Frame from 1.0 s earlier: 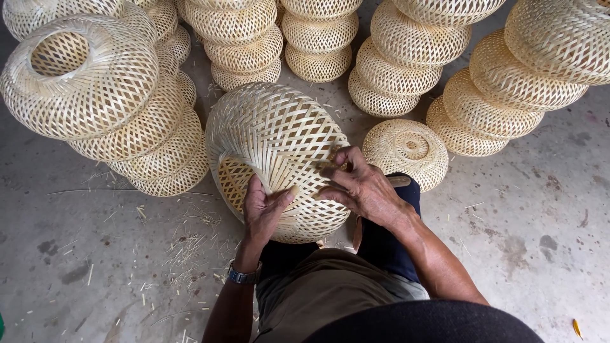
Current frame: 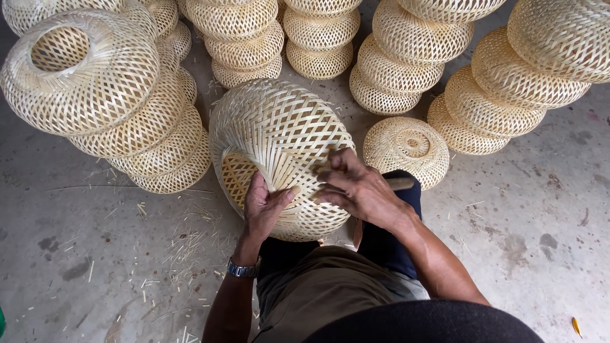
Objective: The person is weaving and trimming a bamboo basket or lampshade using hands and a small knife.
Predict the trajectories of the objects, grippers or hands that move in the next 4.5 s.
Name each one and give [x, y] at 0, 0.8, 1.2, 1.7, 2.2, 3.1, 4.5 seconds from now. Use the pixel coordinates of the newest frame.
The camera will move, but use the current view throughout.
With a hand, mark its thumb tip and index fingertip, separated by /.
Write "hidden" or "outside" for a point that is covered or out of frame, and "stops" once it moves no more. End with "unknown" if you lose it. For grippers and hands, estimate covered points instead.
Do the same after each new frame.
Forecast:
woven bamboo lampshade: [280, 158] [279, 163] [280, 168] [280, 168] [277, 169] [267, 129] [251, 140]
small knife with long handle: [388, 181] hidden hidden hidden hidden hidden [359, 234]
left hand: [293, 190]/[280, 166] [282, 201]/[273, 173] [266, 204]/[256, 169] [265, 202]/[256, 169] [244, 182]/[249, 163] [241, 162]/[230, 142] [263, 165]/[248, 144]
right hand: [322, 202]/[315, 178] [325, 178]/[343, 146] [331, 196]/[332, 161] [327, 201]/[323, 168] [321, 206]/[315, 178] [365, 186]/[353, 158] [354, 193]/[339, 189]

